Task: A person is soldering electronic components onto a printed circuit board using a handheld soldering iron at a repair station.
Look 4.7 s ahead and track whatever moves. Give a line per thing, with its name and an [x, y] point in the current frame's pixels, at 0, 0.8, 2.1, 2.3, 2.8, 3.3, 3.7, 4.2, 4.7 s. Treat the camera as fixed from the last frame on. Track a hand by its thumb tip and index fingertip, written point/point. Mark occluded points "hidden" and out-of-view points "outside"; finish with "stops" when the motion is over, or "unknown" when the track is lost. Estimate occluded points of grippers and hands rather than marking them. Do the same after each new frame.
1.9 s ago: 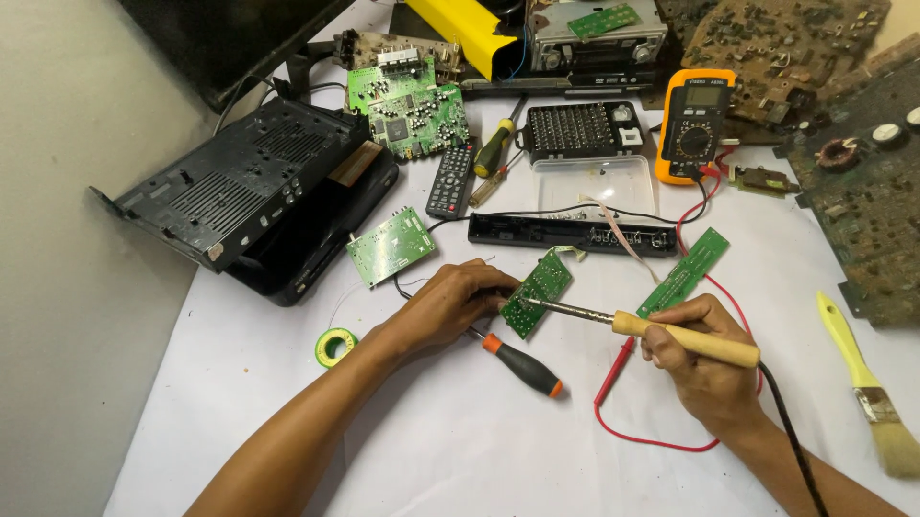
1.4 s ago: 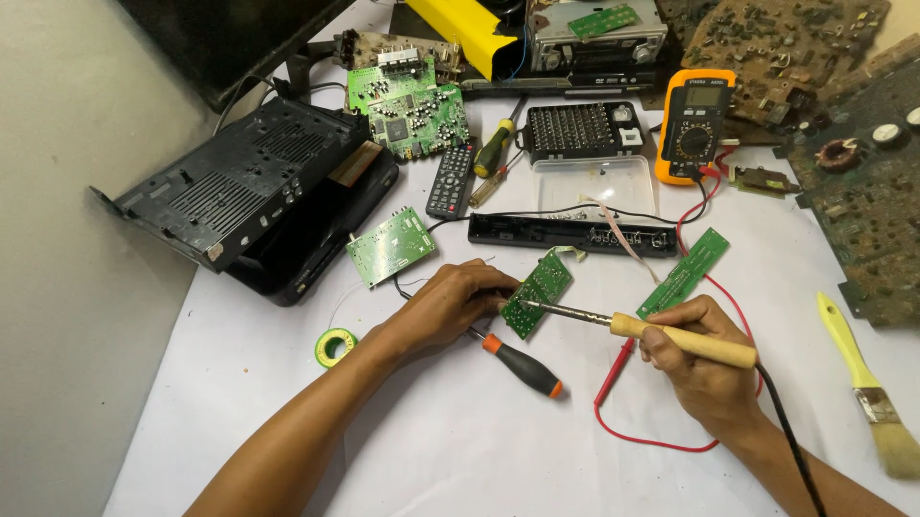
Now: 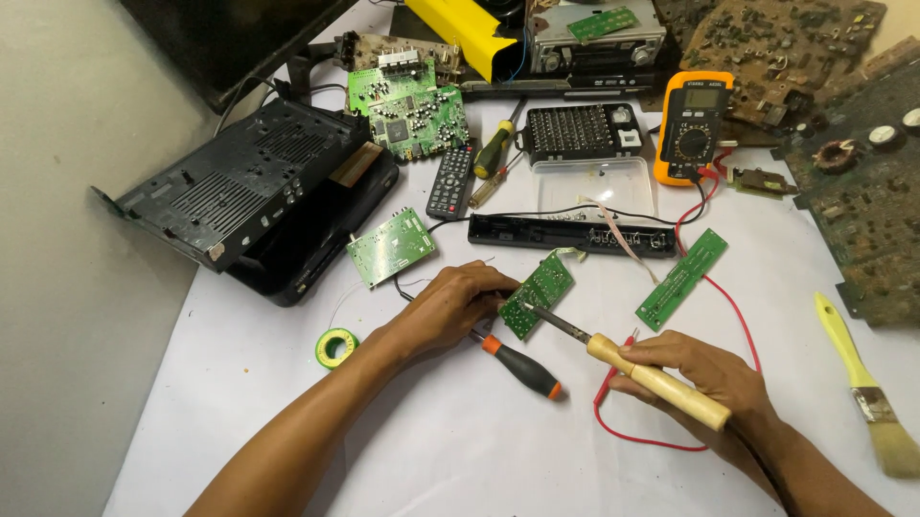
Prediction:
right hand: [612, 390]/[622, 350] [623, 390]/[612, 354] [631, 390]/[623, 353] [639, 373]/[637, 347] [636, 357]/[645, 338] stops

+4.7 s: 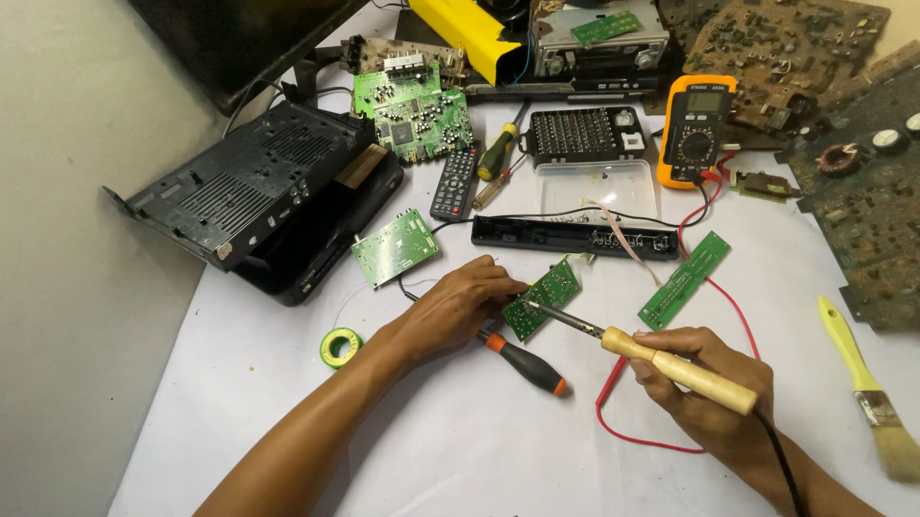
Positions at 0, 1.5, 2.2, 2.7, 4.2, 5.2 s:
wooden-handled soldering iron: [638, 352] [632, 354] [637, 340] [645, 317] stops
right hand: [639, 363]/[648, 340] [635, 369]/[643, 344] [638, 351]/[648, 333] [656, 312]/[652, 311] stops

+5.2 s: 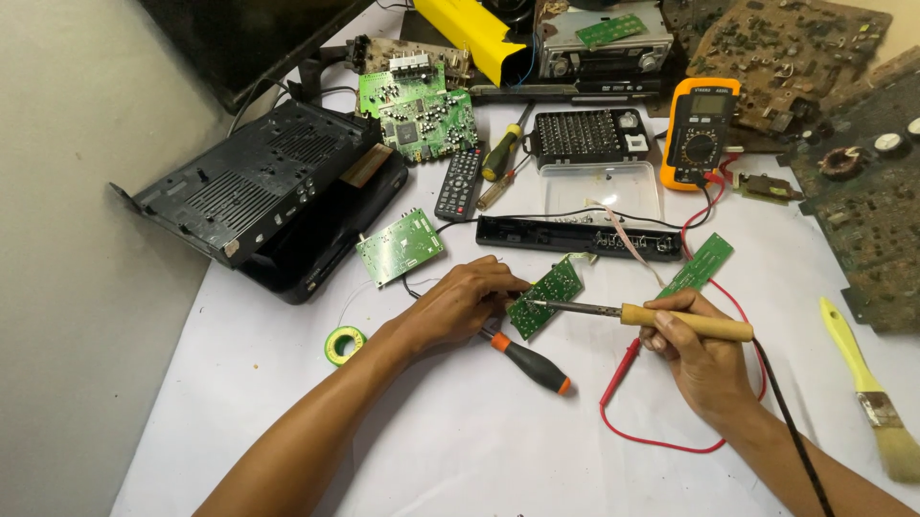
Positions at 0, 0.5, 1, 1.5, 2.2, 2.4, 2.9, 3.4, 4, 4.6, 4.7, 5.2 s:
wooden-handled soldering iron: [645, 317] [645, 317] [644, 313] [642, 306] [641, 304] [641, 303] [641, 302] [640, 301] [639, 299] [640, 299] [642, 298] [647, 299]
right hand: [659, 315]/[654, 313] [658, 314]/[652, 313] [659, 310]/[653, 310] [658, 299]/[647, 293] [659, 292]/[647, 290] [662, 292]/[648, 288] [659, 290]/[646, 285] [656, 291]/[644, 289] [655, 289]/[643, 287] [656, 287]/[643, 287] [659, 286]/[644, 286] [674, 288]/[655, 290]

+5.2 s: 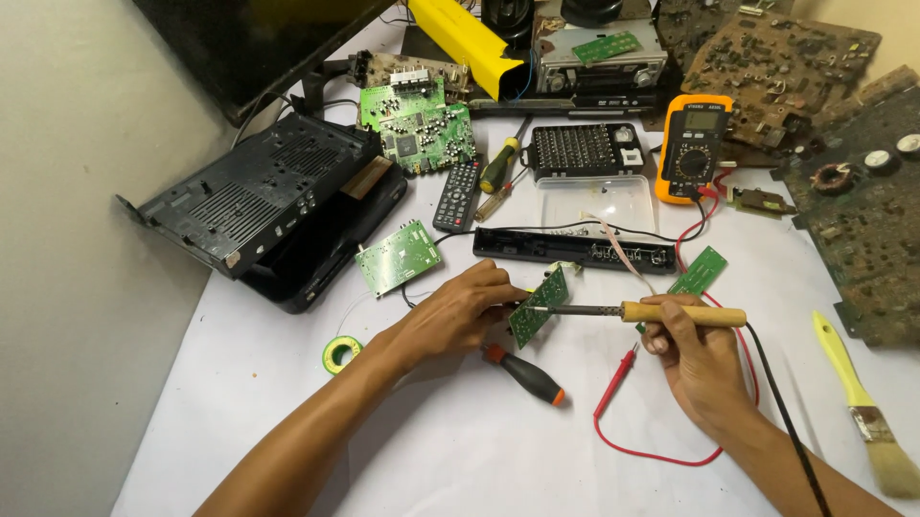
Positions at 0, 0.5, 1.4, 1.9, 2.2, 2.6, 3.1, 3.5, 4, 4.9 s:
wooden-handled soldering iron: [641, 312] [645, 311] [644, 309] [649, 308] [655, 311] [663, 305] [662, 304] [668, 308] stops
small green circuit board with wire connector: [539, 306] [532, 302] [523, 294] [517, 295] [527, 297] [522, 277] [514, 269] [542, 304] [547, 311] [548, 323]
left hand: [510, 314]/[527, 304] [517, 312]/[528, 301] [512, 304]/[523, 293] [494, 297]/[505, 293] [502, 289]/[510, 280] [501, 285]/[508, 263] [522, 294]/[491, 254] [539, 332]/[509, 287] [541, 336]/[513, 294] [536, 338]/[519, 298]
right hand: [668, 301]/[649, 303] [676, 299]/[654, 301] [676, 299]/[654, 299] [685, 298]/[661, 299] [696, 302]/[671, 303] [703, 298]/[682, 300] [699, 299]/[674, 299] [710, 310]/[686, 305] [699, 317]/[679, 310] [699, 308]/[675, 303]

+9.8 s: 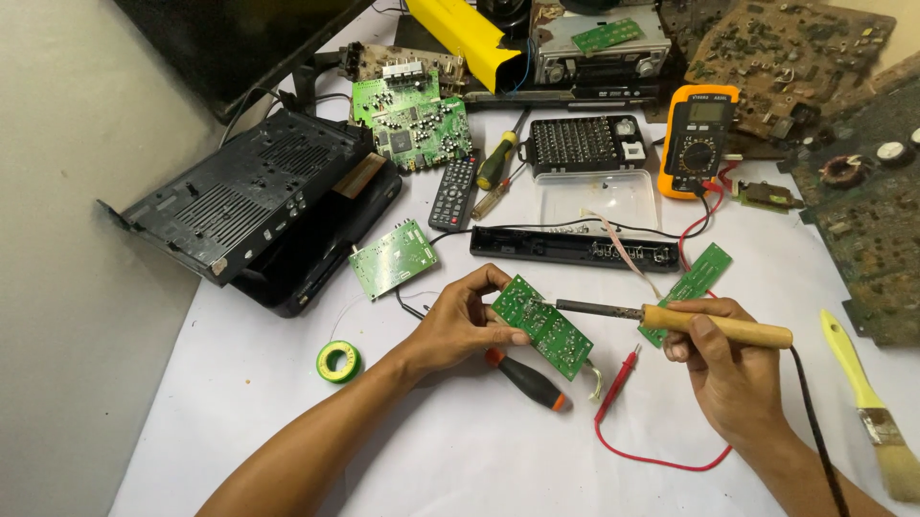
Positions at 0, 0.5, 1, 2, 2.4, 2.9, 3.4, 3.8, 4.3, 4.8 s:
wooden-handled soldering iron: [666, 319] [670, 316] [670, 314] [673, 313] [700, 304] [698, 302] [697, 304] [688, 307] [681, 308] [678, 314]
small green circuit board with wire connector: [542, 327] [540, 323] [539, 322] [539, 326] [529, 304] [536, 312] [525, 306] [522, 306] [509, 304] [512, 300]
black and orange screwdriver: [515, 373] [515, 373] [515, 373] [515, 373] [515, 373] [515, 373] [515, 373] [515, 373] [515, 373] [493, 401]
left hand: [526, 341]/[506, 300] [527, 334]/[526, 295] [526, 334]/[526, 295] [529, 334]/[520, 304] [518, 323]/[523, 299] [524, 340]/[532, 318] [522, 322]/[517, 291] [521, 305]/[515, 278] [508, 293]/[509, 283] [530, 312]/[521, 285]
right hand: [698, 318]/[679, 312] [701, 314]/[681, 312] [705, 314]/[680, 308] [703, 309]/[682, 306] [745, 298]/[720, 305] [742, 296]/[719, 303] [741, 299]/[713, 304] [731, 301]/[704, 304] [722, 300]/[697, 305] [716, 314]/[699, 313]

